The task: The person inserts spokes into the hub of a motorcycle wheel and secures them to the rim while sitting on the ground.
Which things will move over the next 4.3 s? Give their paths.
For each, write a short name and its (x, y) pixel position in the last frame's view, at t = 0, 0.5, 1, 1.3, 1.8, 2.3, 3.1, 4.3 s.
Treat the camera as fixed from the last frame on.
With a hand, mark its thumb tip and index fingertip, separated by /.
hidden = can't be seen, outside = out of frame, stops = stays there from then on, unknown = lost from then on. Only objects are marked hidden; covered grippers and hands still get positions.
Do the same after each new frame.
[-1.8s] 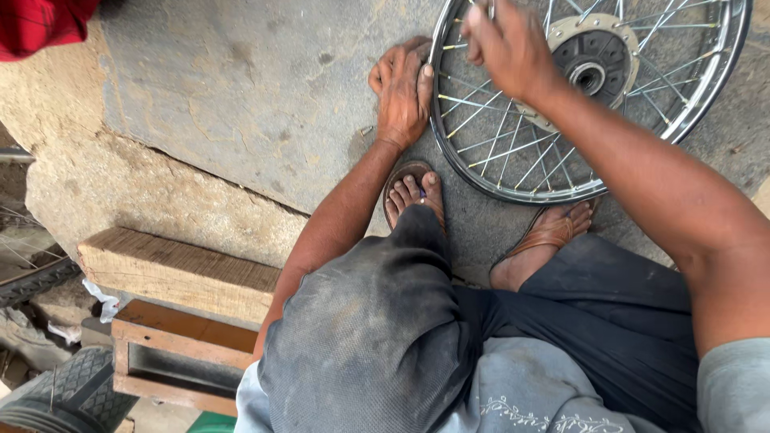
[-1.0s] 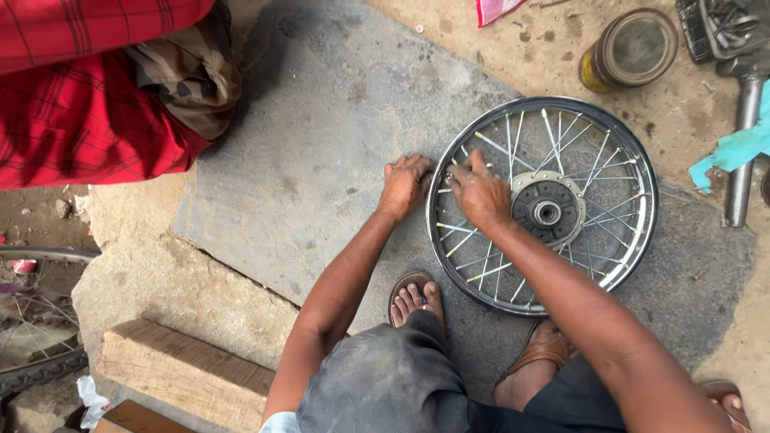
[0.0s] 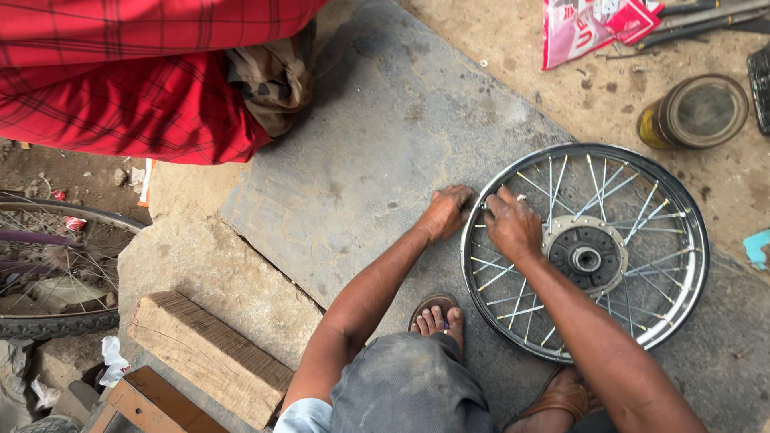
spoked motorcycle wheel: (585, 254) (587, 249) (587, 248) (585, 244) (591, 245) stops
small metal spoke wrench: (487, 207) (488, 200) (487, 205) (486, 205) (489, 207) (489, 205) (516, 197) (511, 209)
right hand: (484, 216)/(491, 208) (487, 217)/(496, 208) (486, 214)/(494, 204) (486, 213)/(493, 205) (489, 215)/(496, 205) (489, 218)/(496, 206) (510, 188)/(507, 199) (507, 207)/(506, 205)

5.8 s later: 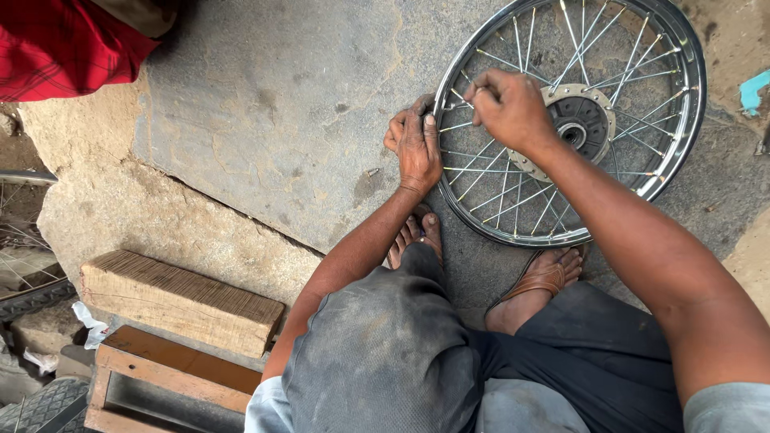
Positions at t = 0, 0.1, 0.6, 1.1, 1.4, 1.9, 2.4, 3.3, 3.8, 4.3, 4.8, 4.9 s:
spoked motorcycle wheel: (569, 123) (567, 123) (568, 126) (567, 128) (565, 126) (572, 141) (553, 136) (552, 119) (565, 114) (566, 96) (554, 90) (550, 87)
small metal spoke wrench: (474, 99) (468, 87) (477, 102) (466, 86) hidden hidden hidden (430, 128) (442, 131) (438, 124) (435, 118) (432, 115)
left hand: (431, 119)/(427, 99) (430, 119)/(427, 100) (428, 120)/(427, 101) (427, 121)/(426, 102) (426, 120)/(422, 99) (432, 132)/(430, 112) (434, 102)/(426, 95) (425, 129)/(421, 120) (434, 132)/(429, 125) (439, 128)/(435, 121) (429, 118)/(423, 111) (427, 116)/(422, 107)
right hand: (486, 88)/(473, 96) (479, 80)/(468, 88) (474, 108)/(473, 108) (467, 79)/(465, 82) (466, 147)/(461, 140) (468, 138)/(460, 122) (452, 109)/(457, 98) (435, 128)/(438, 119) (450, 137)/(451, 127) (458, 123)/(460, 115) (447, 119)/(444, 110) (445, 117)/(444, 106)

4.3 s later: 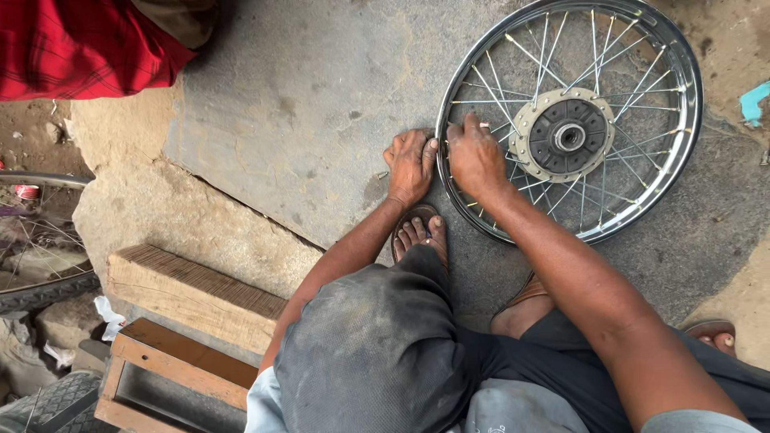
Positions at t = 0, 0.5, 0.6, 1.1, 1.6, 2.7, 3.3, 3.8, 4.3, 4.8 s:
spoked motorcycle wheel: (568, 127) (556, 120) (552, 117) (573, 138) (582, 133) (584, 139) stops
small metal spoke wrench: (435, 140) (433, 134) (430, 130) (460, 117) (467, 120) (471, 117) hidden hidden (471, 108) (471, 104)
left hand: (435, 144)/(433, 137) (425, 133)/(422, 125) (424, 131)/(421, 121) (442, 124)/(445, 109) (444, 127)/(447, 106) (446, 130)/(450, 108) (444, 130)/(449, 100) stops
right hand: (455, 142)/(458, 134) (445, 136)/(443, 127) (443, 134)/(443, 123) (455, 129)/(467, 104) (458, 124)/(465, 112) (459, 135)/(474, 116) (477, 99)/(473, 102) (469, 111)/(478, 93) (471, 110)/(479, 101) (471, 118)/(480, 100)

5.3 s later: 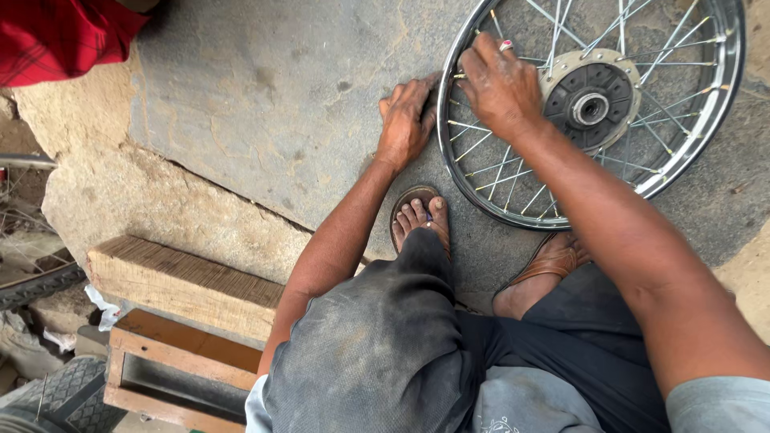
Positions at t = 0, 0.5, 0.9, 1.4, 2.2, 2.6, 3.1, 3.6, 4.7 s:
small metal spoke wrench: (462, 76) (478, 63) (458, 73) (468, 58) (486, 32) (487, 40) (488, 51) (463, 121) (483, 44)
left hand: (439, 109)/(440, 75) (440, 75)/(440, 61) (441, 72)/(440, 58) (441, 89)/(436, 68) (442, 93)/(439, 71) (434, 92)/(434, 70) stops
right hand: (463, 86)/(470, 69) (468, 73)/(472, 62) (460, 79)/(462, 68) (460, 84)/(468, 72) (480, 27)/(483, 47) (457, 123)/(452, 95) (490, 44)/(486, 51) (464, 124)/(466, 119) (475, 45)/(474, 47)

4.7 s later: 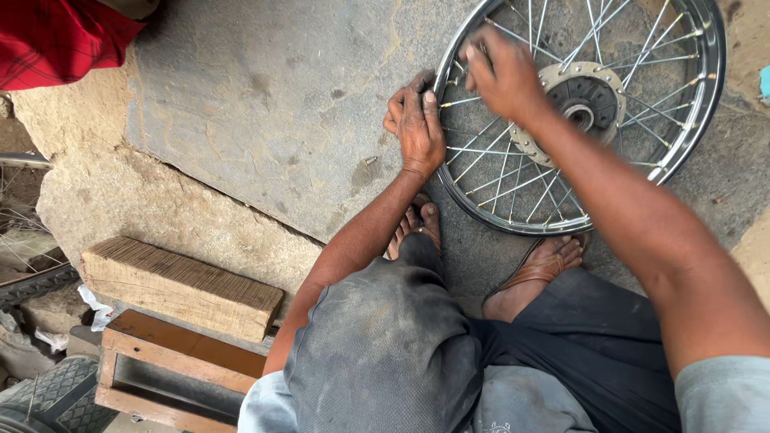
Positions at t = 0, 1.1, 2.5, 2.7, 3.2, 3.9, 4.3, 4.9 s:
small metal spoke wrench: (476, 53) (478, 49) (475, 59) (471, 57) (469, 68) (469, 55) (478, 63) (471, 59)
right hand: (469, 53)/(468, 56) (474, 46)/(474, 48) (484, 47)/(473, 61) (472, 49)/(468, 58) (481, 52)/(470, 64) (470, 58)/(466, 67) (478, 55)/(473, 70) (472, 47)/(465, 64)

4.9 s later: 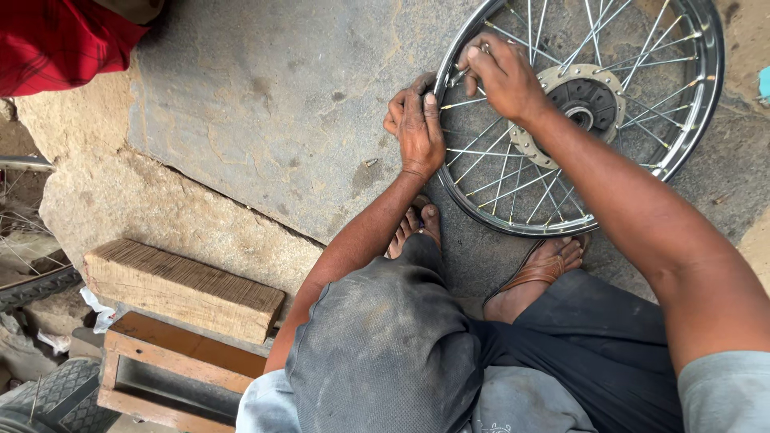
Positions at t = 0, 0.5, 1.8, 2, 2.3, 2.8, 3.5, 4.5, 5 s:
small metal spoke wrench: (473, 60) (476, 67) (477, 61) (478, 60) (479, 57) (479, 53) (468, 72) (483, 56) (441, 128)
left hand: (432, 98)/(431, 78) (432, 99)/(432, 79) (434, 99)/(432, 79) (434, 99)/(432, 79) (434, 98)/(433, 77) (432, 98)/(431, 77) (432, 99)/(431, 79) (441, 110)/(431, 87) (458, 146)/(429, 100)
right hand: (474, 49)/(466, 66) (473, 68)/(467, 82) (476, 52)/(468, 71) (474, 52)/(467, 69) (458, 110)/(461, 109) (477, 50)/(467, 68) (466, 66)/(460, 82) (485, 45)/(474, 58) (447, 107)/(448, 105)

